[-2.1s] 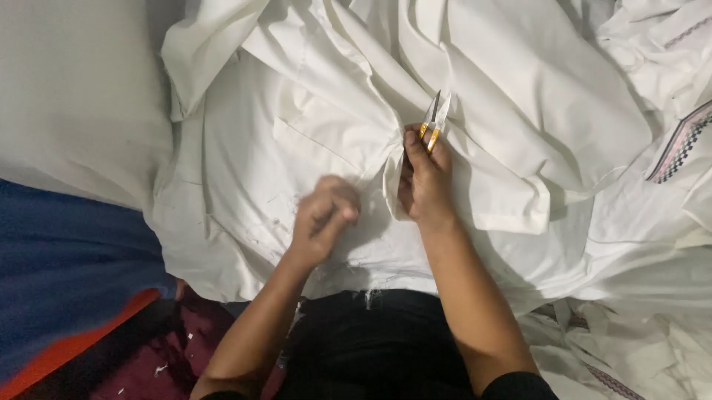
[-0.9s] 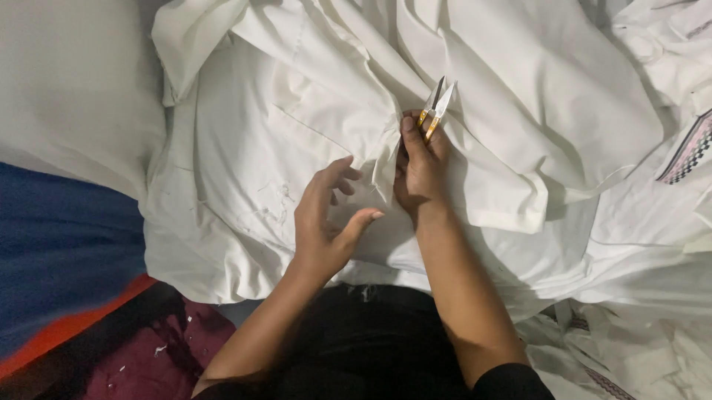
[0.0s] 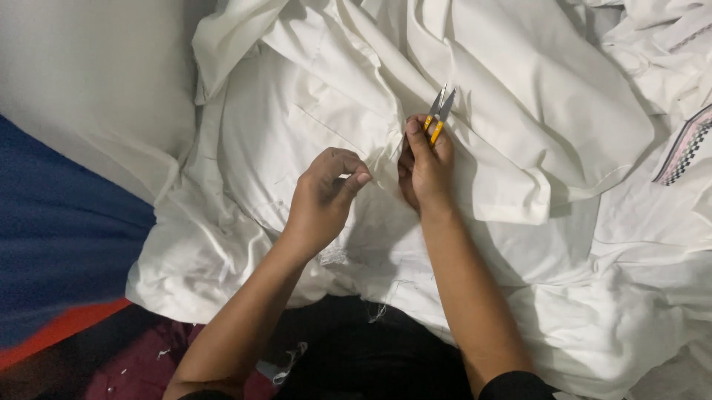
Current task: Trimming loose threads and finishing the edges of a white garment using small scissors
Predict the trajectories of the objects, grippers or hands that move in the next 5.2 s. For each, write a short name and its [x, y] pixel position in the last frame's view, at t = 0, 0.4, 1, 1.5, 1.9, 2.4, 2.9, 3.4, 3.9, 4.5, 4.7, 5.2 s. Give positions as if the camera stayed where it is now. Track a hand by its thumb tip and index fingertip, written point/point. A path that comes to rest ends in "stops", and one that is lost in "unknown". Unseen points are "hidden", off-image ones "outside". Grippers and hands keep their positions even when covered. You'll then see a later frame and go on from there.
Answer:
yellow-handled thread snips: [436, 119] [434, 139] [405, 102] [402, 105] [405, 108] [437, 106] [497, 101] [471, 128] [466, 102] [438, 115] [451, 119] [416, 115]
white garment: [434, 69] [421, 54] [421, 11] [403, 8] [413, 8] [413, 29] [432, 35] [428, 32] [429, 34] [427, 35] [429, 35] [431, 42]
left hand: [366, 169]/[367, 175] [349, 122]/[356, 134] [356, 41]/[361, 55] [359, 56]/[366, 68] [366, 69]/[370, 80] [367, 89]/[374, 109] [373, 146]/[389, 93] [379, 130]/[386, 123] [371, 138]/[379, 132] [386, 135]/[391, 105] [385, 115]/[396, 75] [396, 105]/[393, 104]
right hand: [412, 121]/[408, 125] [443, 137]/[416, 136] [418, 96]/[388, 111] [412, 95]/[390, 110] [415, 101]/[394, 117] [415, 104]/[418, 112] [477, 100]/[475, 106] [450, 108]/[454, 102] [443, 95]/[443, 105] [423, 104]/[427, 113] [436, 111]/[434, 118] [414, 115]/[415, 110]

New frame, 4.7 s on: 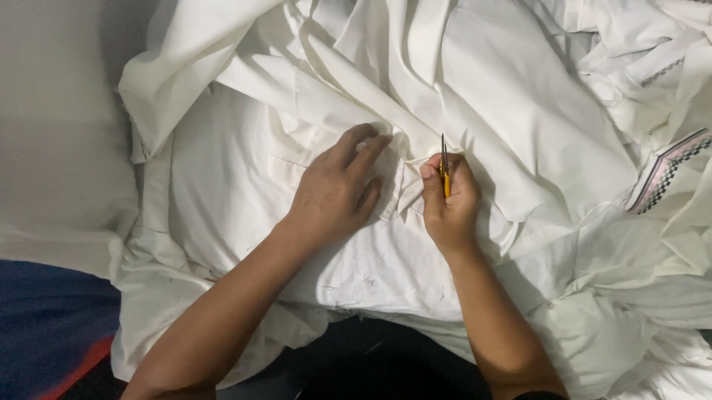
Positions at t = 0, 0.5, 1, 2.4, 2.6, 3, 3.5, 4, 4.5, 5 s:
yellow-handled thread snips: [446, 176] [404, 165] [426, 170] [419, 190] [413, 195] [439, 185] [420, 191] [414, 194] [416, 211] [411, 208]
left hand: [376, 179]/[386, 137] [385, 162]/[382, 161] [391, 171]/[389, 163] [378, 164]/[382, 166] [375, 162]/[378, 162] [386, 157]/[381, 145] [393, 178]/[390, 158] [383, 178]/[382, 165] [381, 179]/[377, 164] [378, 180]/[375, 166]
right hand: [429, 167]/[427, 173] [402, 166]/[404, 161] [415, 172]/[415, 170] [425, 187]/[401, 190] [421, 189]/[397, 198] [423, 190]/[416, 186] [403, 188]/[400, 186] [409, 201]/[398, 194] [426, 206]/[408, 209] [421, 199]/[405, 207]

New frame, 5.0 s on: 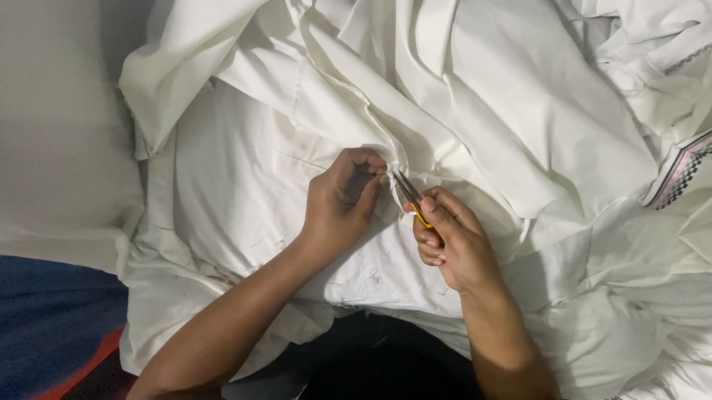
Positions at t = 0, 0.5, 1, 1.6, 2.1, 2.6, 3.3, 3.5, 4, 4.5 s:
yellow-handled thread snips: [417, 207] [413, 204] [417, 201] [418, 210] [412, 208] [409, 204] [419, 194] [422, 194] [407, 215] [399, 206]
right hand: [428, 197]/[411, 205] [424, 193]/[407, 197] [428, 200]/[416, 201] [427, 204]/[410, 211] [424, 197]/[405, 207] [419, 198]/[401, 205] [428, 191]/[410, 192] [432, 189]/[412, 191] [418, 212]/[396, 212] [408, 202]/[387, 208]

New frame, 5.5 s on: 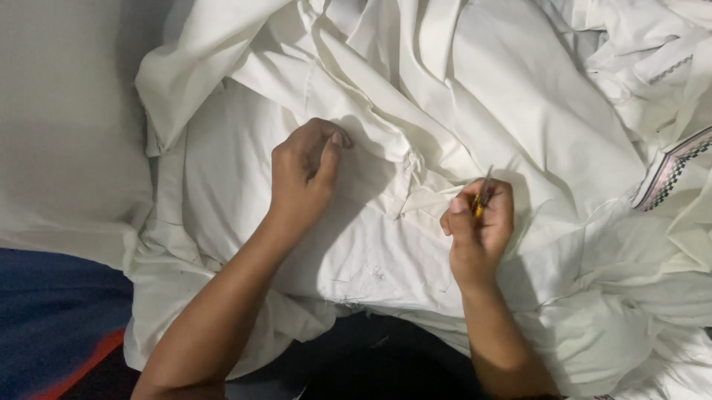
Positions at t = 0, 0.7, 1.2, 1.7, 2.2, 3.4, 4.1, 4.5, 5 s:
yellow-handled thread snips: [481, 202] [413, 218] [447, 212] [427, 237] [408, 241] [449, 211] [433, 187] [433, 183] [427, 194]
left hand: [336, 132]/[349, 143] [367, 209]/[380, 184] [418, 226]/[411, 210] [395, 190]/[392, 192] [396, 193]/[388, 198] [384, 194]/[398, 181] [412, 192]/[399, 158] [397, 164]/[398, 164] [390, 163]/[387, 167]
right hand: [456, 197]/[468, 189] [404, 210]/[408, 213] [420, 202]/[424, 208] [436, 226]/[404, 234] [417, 230]/[392, 250] [426, 216]/[430, 200] [413, 185]/[413, 183] [412, 182]/[413, 182] [434, 200]/[416, 199]

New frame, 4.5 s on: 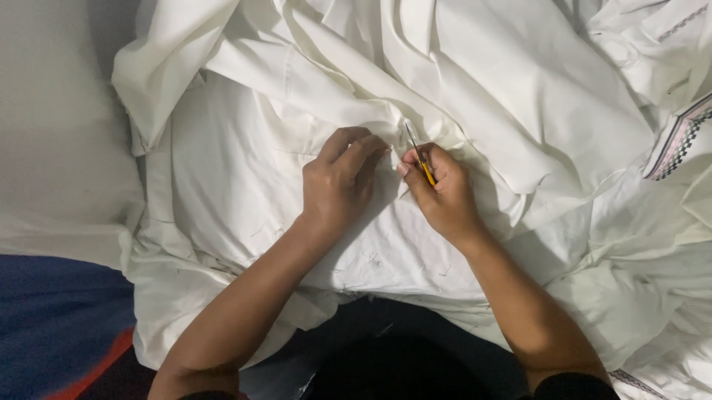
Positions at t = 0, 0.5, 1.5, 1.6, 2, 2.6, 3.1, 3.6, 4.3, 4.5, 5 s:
yellow-handled thread snips: [424, 164] [417, 176] [401, 176] stops
left hand: [383, 146]/[383, 146] [375, 145]/[372, 150] [377, 149]/[376, 153] [377, 146]/[377, 152] [372, 149]/[374, 153] [374, 149]/[372, 153] [373, 150]/[371, 153] [376, 151]/[373, 159] [377, 167]/[374, 172] [376, 166]/[370, 169] [371, 159]/[366, 164]
right hand: [402, 164]/[403, 164] [424, 181]/[407, 182] [407, 171]/[390, 187] [407, 170]/[390, 186] [406, 171]/[390, 188] [408, 173]/[392, 189] [407, 172]/[389, 189] [406, 166]/[388, 184] [409, 170]/[391, 187] stops

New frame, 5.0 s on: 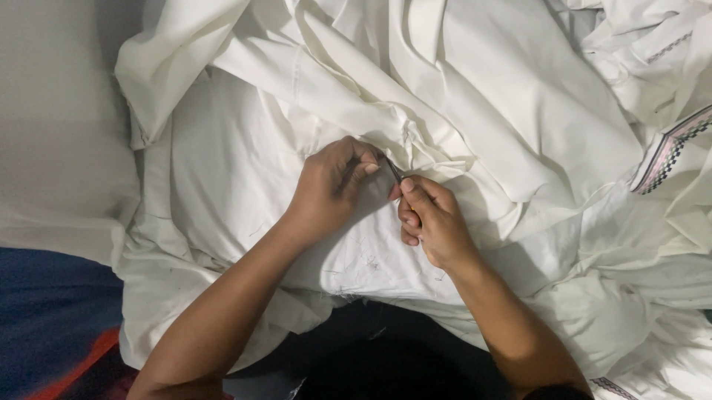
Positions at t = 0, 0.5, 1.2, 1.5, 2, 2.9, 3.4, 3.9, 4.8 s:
yellow-handled thread snips: [402, 184] [405, 186] [406, 188] [405, 188] [407, 188] [432, 191] [428, 190] [428, 190] [425, 202]
left hand: [377, 163]/[372, 168] [380, 171]/[376, 176] [380, 172]/[375, 176] [380, 171]/[373, 174] [378, 170]/[374, 174] [392, 218]/[382, 222] [352, 196]/[390, 159] [360, 183]/[381, 172] [338, 179]/[355, 170]
right hand: [408, 179]/[392, 194] [411, 177]/[393, 194] [411, 178]/[395, 197] [409, 177]/[395, 197] [412, 176]/[394, 195] [444, 180]/[414, 191] [401, 193]/[407, 179] [406, 182]/[406, 187] [408, 188]/[418, 189]

